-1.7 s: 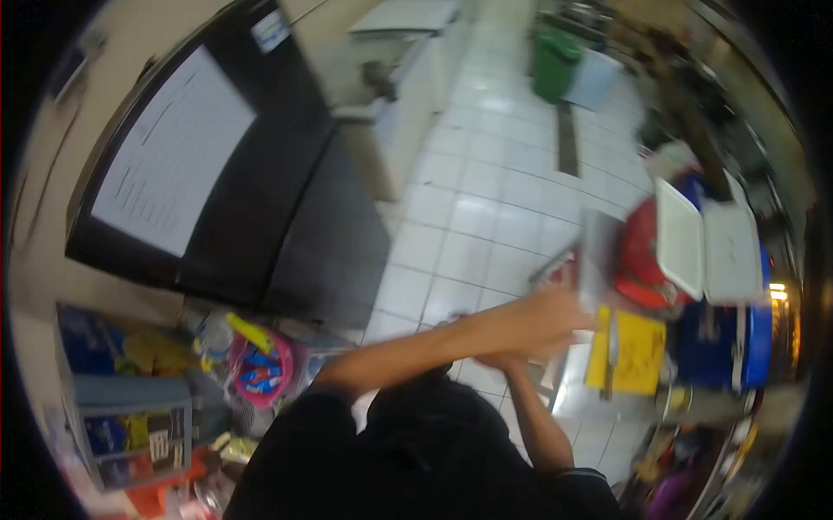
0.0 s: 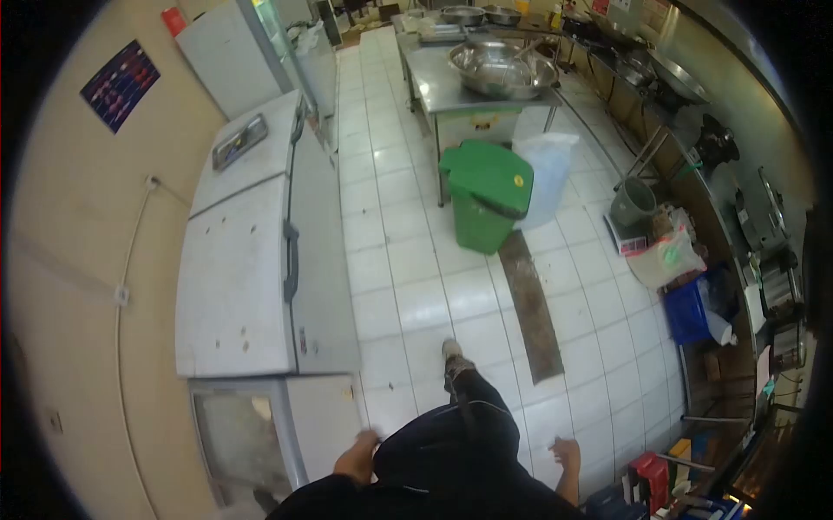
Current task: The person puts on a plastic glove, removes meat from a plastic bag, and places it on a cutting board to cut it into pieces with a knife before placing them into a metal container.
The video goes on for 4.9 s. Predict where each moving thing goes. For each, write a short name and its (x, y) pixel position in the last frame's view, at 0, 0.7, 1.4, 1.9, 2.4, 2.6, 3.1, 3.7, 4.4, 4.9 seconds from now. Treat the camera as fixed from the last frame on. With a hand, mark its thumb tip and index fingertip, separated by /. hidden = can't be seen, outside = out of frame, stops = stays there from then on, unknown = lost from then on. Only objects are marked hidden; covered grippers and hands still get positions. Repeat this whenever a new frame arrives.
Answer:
left hand: (380, 443)/(376, 436) (337, 251)/(337, 256) (336, 133)/(334, 138) (330, 98)/(328, 102) (363, 50)/(363, 51) (368, 38)/(368, 41) (418, 16)/(416, 21) (416, 17)/(413, 17) (413, 17)/(412, 18) (409, 10)/(408, 10)
right hand: (550, 440)/(552, 448) (423, 164)/(435, 177) (382, 51)/(384, 40) (379, 54)/(387, 48) (379, 16)/(384, 12) (383, 11)/(388, 11) (394, 8)/(398, 10) (416, 16)/(420, 15) (410, 15)/(412, 14) (404, 13)/(408, 11)

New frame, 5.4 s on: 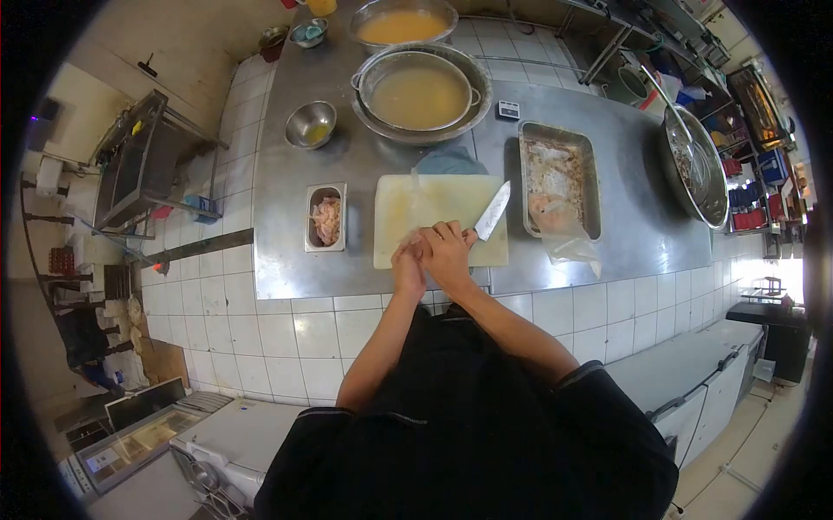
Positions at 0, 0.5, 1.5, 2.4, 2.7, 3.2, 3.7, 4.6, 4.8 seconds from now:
left hand: (416, 242)/(419, 233) (400, 211)/(409, 193) (424, 197)/(425, 163) (409, 150)/(415, 150) (387, 138)/(399, 127) (373, 118)/(410, 92) (384, 117)/(430, 87) (339, 117)/(343, 83) (330, 131)/(336, 92)
right hand: (425, 241)/(423, 234) (424, 252)/(422, 249) (426, 243)/(426, 237) (434, 199)/(435, 195) (428, 193)/(429, 187) (452, 195)/(462, 178) (476, 195)/(480, 183) (442, 209)/(446, 203) (434, 213)/(438, 208)

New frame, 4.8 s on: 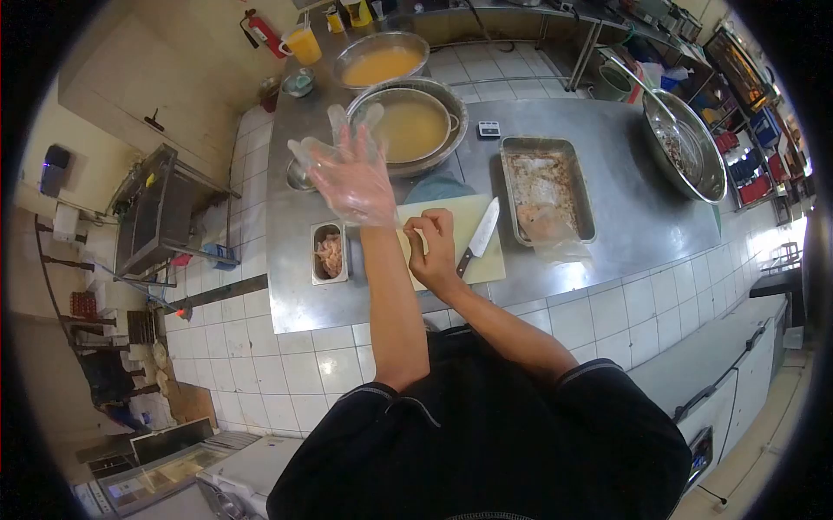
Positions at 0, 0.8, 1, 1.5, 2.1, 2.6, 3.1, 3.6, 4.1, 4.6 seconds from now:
left hand: (305, 171)/(311, 139) (352, 136)/(328, 131) (342, 131)/(330, 126) (257, 181)/(281, 122) (208, 232)/(205, 119) (254, 137)/(242, 116) (310, 111)/(278, 107) unknown
right hand: (408, 231)/(410, 226) (383, 220)/(372, 210) (378, 223)/(368, 215) (396, 214)/(396, 195) (366, 232)/(364, 237) (386, 229)/(396, 193) (388, 208)/(371, 198) (402, 246)/(382, 245) (426, 229)/(427, 220) (390, 283)/(391, 276)

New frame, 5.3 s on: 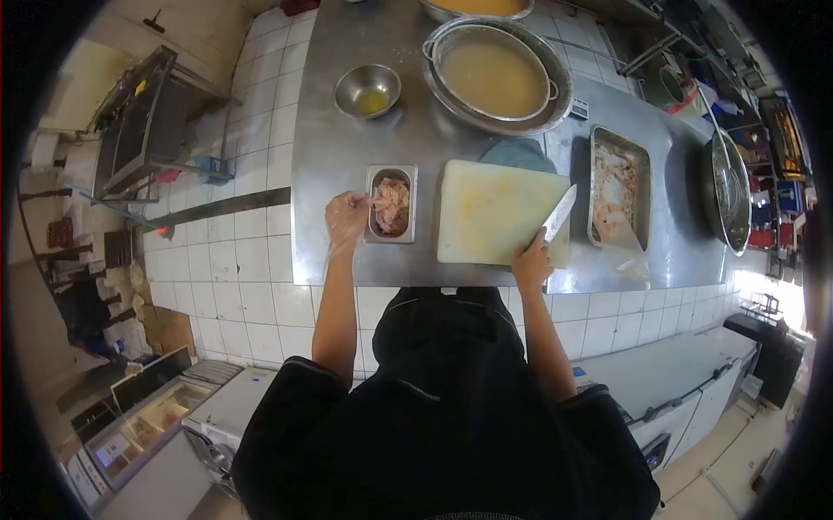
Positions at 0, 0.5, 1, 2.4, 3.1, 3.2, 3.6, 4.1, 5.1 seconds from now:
kitchen knife with dark handle: (554, 221) (575, 225) (693, 265) (707, 306) (674, 279) (662, 270) (656, 252) stops
clear plastic meat bag: (621, 246) (621, 246) (621, 246) (640, 238) (638, 254) (638, 257) (640, 253) (635, 244) (597, 234)
piece of raw pink meat: (613, 226) (613, 226) (613, 226) (613, 226) (613, 226) (613, 226) (613, 226) (613, 226) (593, 221)
left hand: (369, 197)/(363, 201) (410, 212)/(411, 190) (560, 245)/(561, 236) (651, 243)/(645, 222) (645, 291)/(639, 285) (648, 296)/(643, 288) (647, 297)/(651, 289) (629, 279)/(637, 268) (579, 250)/(583, 247)
right hand: (520, 245)/(547, 227) (547, 241)/(569, 237) (657, 292)/(673, 279) (687, 323)/(697, 319) (662, 298)/(678, 294) (653, 286)/(670, 279) (664, 292)/(680, 274) (654, 286)/(658, 281) (693, 271)/(689, 267)

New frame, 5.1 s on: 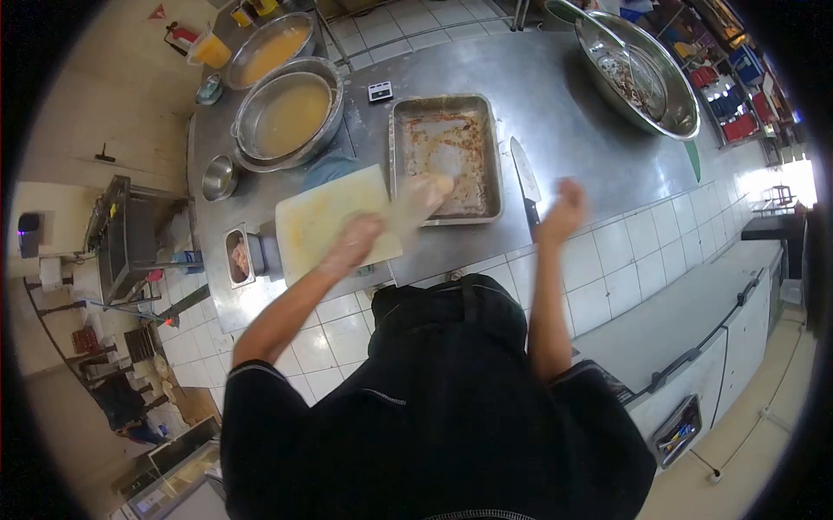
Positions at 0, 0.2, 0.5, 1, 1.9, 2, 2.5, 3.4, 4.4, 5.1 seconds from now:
clear plastic meat bag: (415, 205) (404, 216) (425, 186) (419, 216) (428, 227) (428, 226) (430, 217) (415, 235) (416, 234) (425, 205)
piece of raw pink meat: (427, 192) (420, 211) (416, 203) (416, 205) (437, 206) (437, 205) (441, 201) (438, 215) (431, 225) (409, 226)
left hand: (377, 233)/(384, 227) (369, 242)/(372, 234) (419, 234)/(427, 227) (421, 225)/(428, 220) (462, 210)/(466, 196) (466, 209)/(469, 195) (462, 204)/(467, 191) (456, 218)/(463, 207) (456, 227)/(451, 222) (437, 204)/(440, 210)
right hand: (565, 184)/(560, 182) (547, 176)/(550, 169) (420, 217)/(441, 184) (440, 228)/(435, 217) (428, 266)/(418, 253) (429, 267)/(419, 253) (441, 255)/(432, 241) (488, 214)/(482, 193) (490, 224)/(487, 220) (492, 188)/(488, 183)

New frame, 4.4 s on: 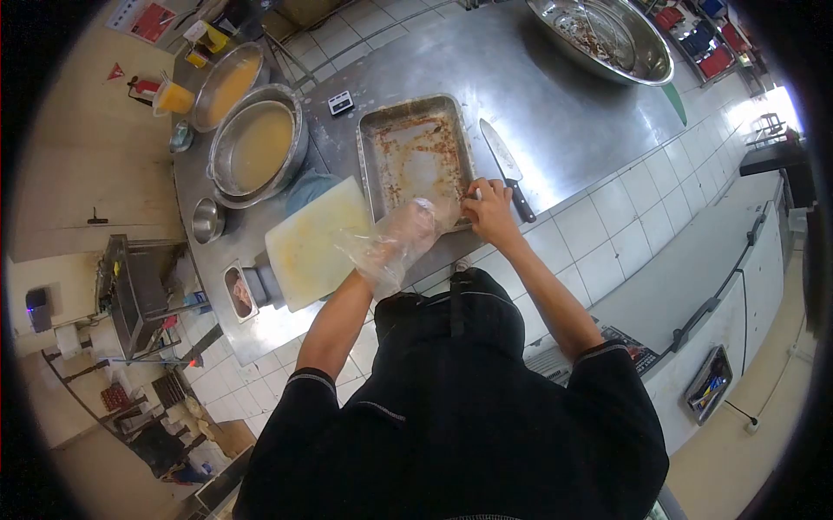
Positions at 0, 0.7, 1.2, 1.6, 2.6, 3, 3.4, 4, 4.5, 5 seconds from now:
clear plastic meat bag: (398, 239) (398, 211) (385, 195) (394, 168) (402, 185) (392, 183) (390, 183) (394, 178) (401, 194) (396, 193)
piece of raw pink meat: (415, 226) (386, 235) (387, 221) (348, 237) (297, 253) stops
left hand: (437, 224)/(431, 220) (403, 210)/(409, 215) (392, 188)/(404, 192) (349, 216)/(352, 210) (357, 248)/(357, 228) (407, 219)/(407, 214) (410, 197)/(402, 189) (413, 213)/(415, 198) (422, 209)/(426, 196) (425, 210)/(421, 204)
right hand: (470, 215)/(466, 211) (466, 177)/(462, 173) (433, 184)/(423, 177) (432, 163)/(432, 155) (438, 171)/(435, 161) (437, 175)/(432, 168) (434, 177)/(433, 170) (439, 173)/(443, 167) (437, 176)/(441, 170) (416, 200)/(429, 200)

